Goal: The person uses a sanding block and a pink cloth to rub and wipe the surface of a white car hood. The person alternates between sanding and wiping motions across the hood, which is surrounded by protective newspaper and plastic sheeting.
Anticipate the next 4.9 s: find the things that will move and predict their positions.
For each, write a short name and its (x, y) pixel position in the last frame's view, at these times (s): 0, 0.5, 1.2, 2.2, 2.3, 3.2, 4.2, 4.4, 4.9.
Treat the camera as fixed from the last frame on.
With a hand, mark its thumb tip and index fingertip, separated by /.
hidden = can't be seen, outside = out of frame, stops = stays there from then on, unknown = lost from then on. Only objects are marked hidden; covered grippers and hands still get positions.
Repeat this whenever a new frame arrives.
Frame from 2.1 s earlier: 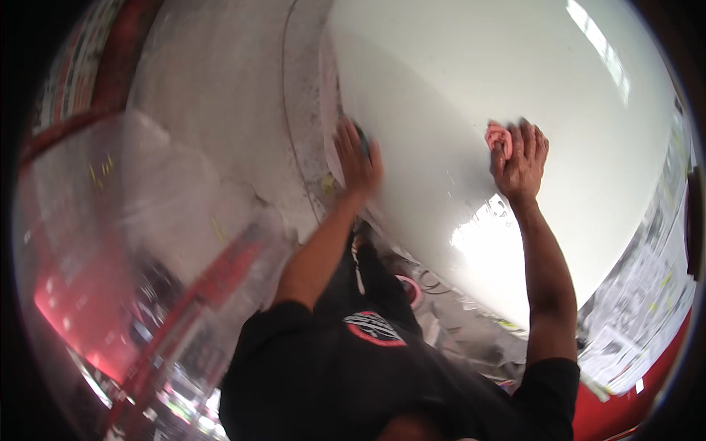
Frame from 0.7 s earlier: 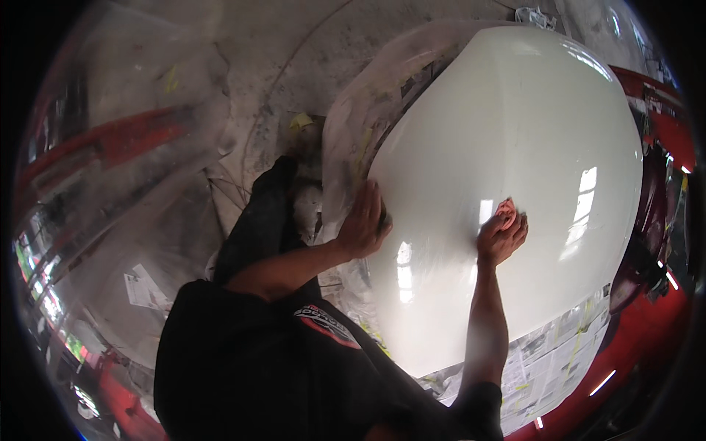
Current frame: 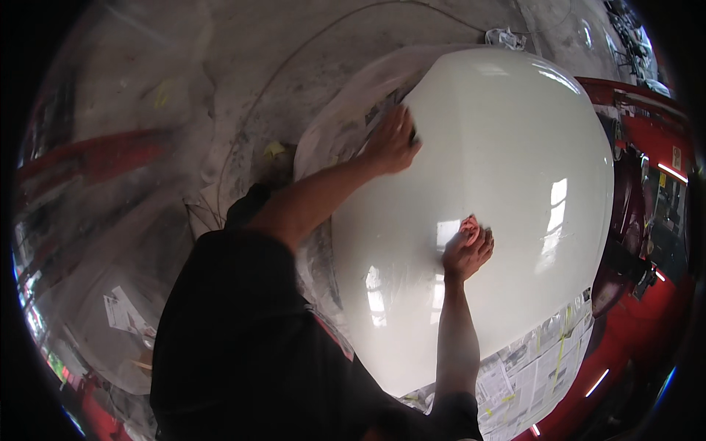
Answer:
dark sanding block: (408, 130) (416, 132) (445, 142) (463, 92) (460, 112) (431, 56) (416, 97) (388, 181) (414, 185)
left hand: (412, 153)/(404, 120) (425, 145)/(418, 112) (450, 160)/(450, 125) (473, 104)/(459, 73) (470, 141)/(459, 108) (445, 72)/(429, 51) (422, 111)/(416, 82) (390, 195)/(399, 162) (414, 199)/(429, 165)

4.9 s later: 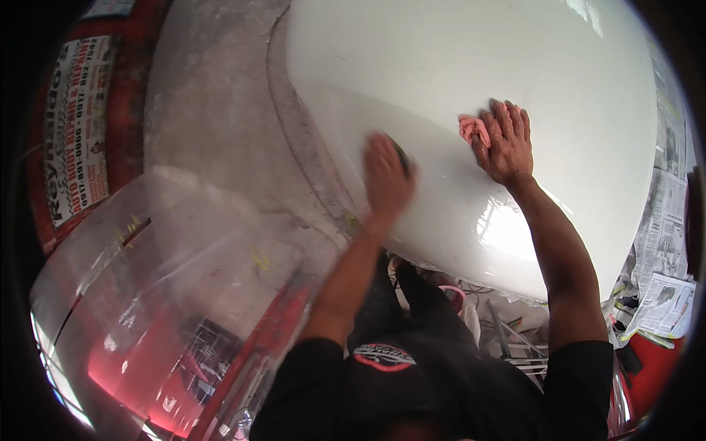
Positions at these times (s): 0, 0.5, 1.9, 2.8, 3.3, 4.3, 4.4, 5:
dark sanding block: (397, 158) (354, 95) (309, 116) (358, 128) (370, 129) (364, 116) (362, 115) (354, 111)
left hand: (414, 161)/(382, 135) (374, 101)/(336, 84) (323, 113)/(306, 114) (374, 129)/(346, 102) (385, 138)/(368, 105) (380, 128)/(362, 96) (379, 125)/(362, 93) (369, 121)/(350, 91)
right hand: (480, 134)/(488, 111) (471, 129)/(476, 106) (474, 126)/(478, 103) (470, 125)/(475, 102) (471, 124)/(483, 103) (553, 235)/(571, 232) (551, 233)/(570, 230) (549, 237)/(563, 235)

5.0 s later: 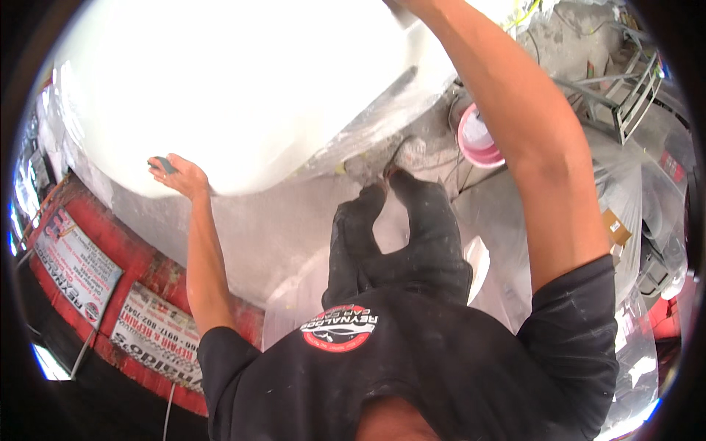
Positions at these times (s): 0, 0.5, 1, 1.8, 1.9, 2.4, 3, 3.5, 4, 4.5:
pink cloth: hidden outside outside outside outside outside outside (138, 114) (136, 116) (139, 109)
dark sanding block: (163, 164) (155, 158) (151, 149) (398, 70) (493, 85) (500, 77) (514, 59) hidden outside hidden
left hand: (170, 155)/(152, 161) (164, 149)/(144, 157) (160, 142)/(139, 144) (317, 137)/(297, 91) (252, 104)/(216, 71) (160, 72)/(133, 76) outside (143, 95)/(124, 95) (141, 97)/(122, 97) (143, 91)/(124, 90)
right hand: outside outside outside (422, 79)/(421, 60) (500, 89)/(505, 84) (457, 126)/(464, 125) (497, 57)/(536, 44) unknown

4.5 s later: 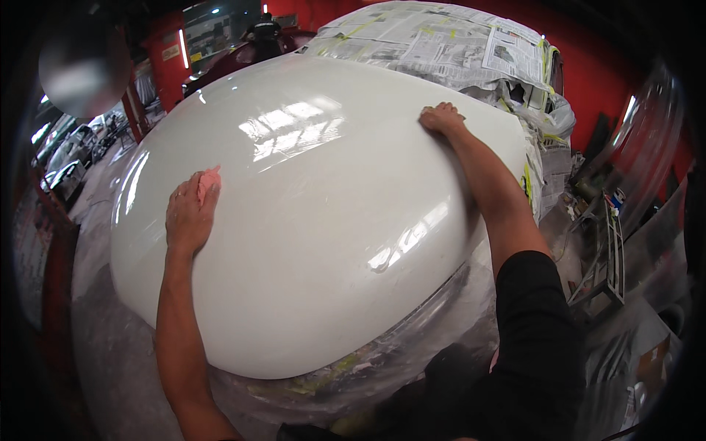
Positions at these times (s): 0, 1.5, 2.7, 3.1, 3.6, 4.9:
pink cloth: (207, 183) (194, 184) (204, 187) (205, 189) (184, 185) (183, 186)
dark sanding block: (432, 117) (477, 202) (491, 169) (488, 164) (406, 215) (430, 235)
left hand: (212, 187)/(199, 172) (194, 187)/(182, 174) (203, 190)/(188, 177) (208, 192)/(193, 180) (185, 192)/(171, 178) (184, 192)/(170, 178)
right hand: (415, 110)/(430, 106) (453, 231)/(466, 194) (469, 192)/(477, 169) (482, 165)/(485, 153) (399, 238)/(400, 203) (414, 276)/(418, 229)

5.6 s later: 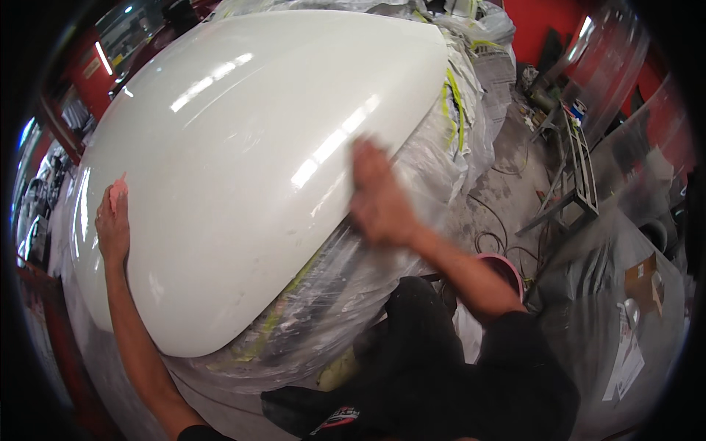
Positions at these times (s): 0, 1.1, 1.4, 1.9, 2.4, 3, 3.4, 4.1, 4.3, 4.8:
pink cloth: (117, 192) (119, 195) (130, 189) (122, 197) (126, 192) (123, 193) (132, 189) (123, 192) (120, 194) (114, 198)
dark sanding block: (366, 161) (299, 138) (330, 73) (235, 124) (306, 61) (260, 144) (373, 75) (406, 104) (360, 131) (341, 152)
left hand: (123, 192)/(112, 182) (127, 195)/(112, 187) (138, 192)/(122, 183) (133, 197)/(118, 187) (133, 195)/(120, 185) (133, 192)/(119, 185) (140, 190)/(124, 183) (129, 195)/(115, 186) unknown
right hand: (350, 199)/(356, 147) (313, 139)/(317, 118) (312, 73)/(333, 65) (220, 145)/(233, 111) (293, 74)/(301, 61) (279, 136)/(275, 111) (367, 89)/(370, 78) (398, 121)/(398, 92) (342, 170)/(346, 127) (325, 199)/(318, 153)

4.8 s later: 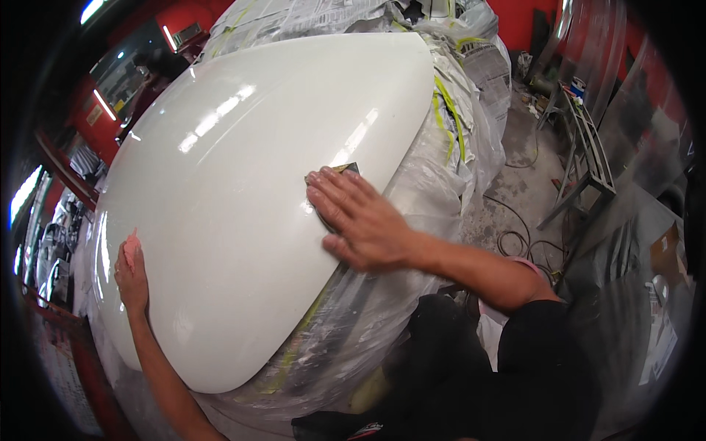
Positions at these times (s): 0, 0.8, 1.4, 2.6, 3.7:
pink cloth: (131, 248) (133, 248) (153, 236) (139, 240) (132, 251)
dark sanding block: (336, 185) (293, 215) (399, 57) (271, 332) (354, 141)
left hand: (139, 248)/(127, 237) (139, 250)/(125, 243) (159, 236)/(146, 229) (146, 241)/(132, 236) (141, 249)/(124, 247)
right hand: (327, 235)/(314, 189) (306, 228)/(288, 193) (393, 59)/(397, 54) (300, 376)/(265, 336) (352, 177)/(342, 142)

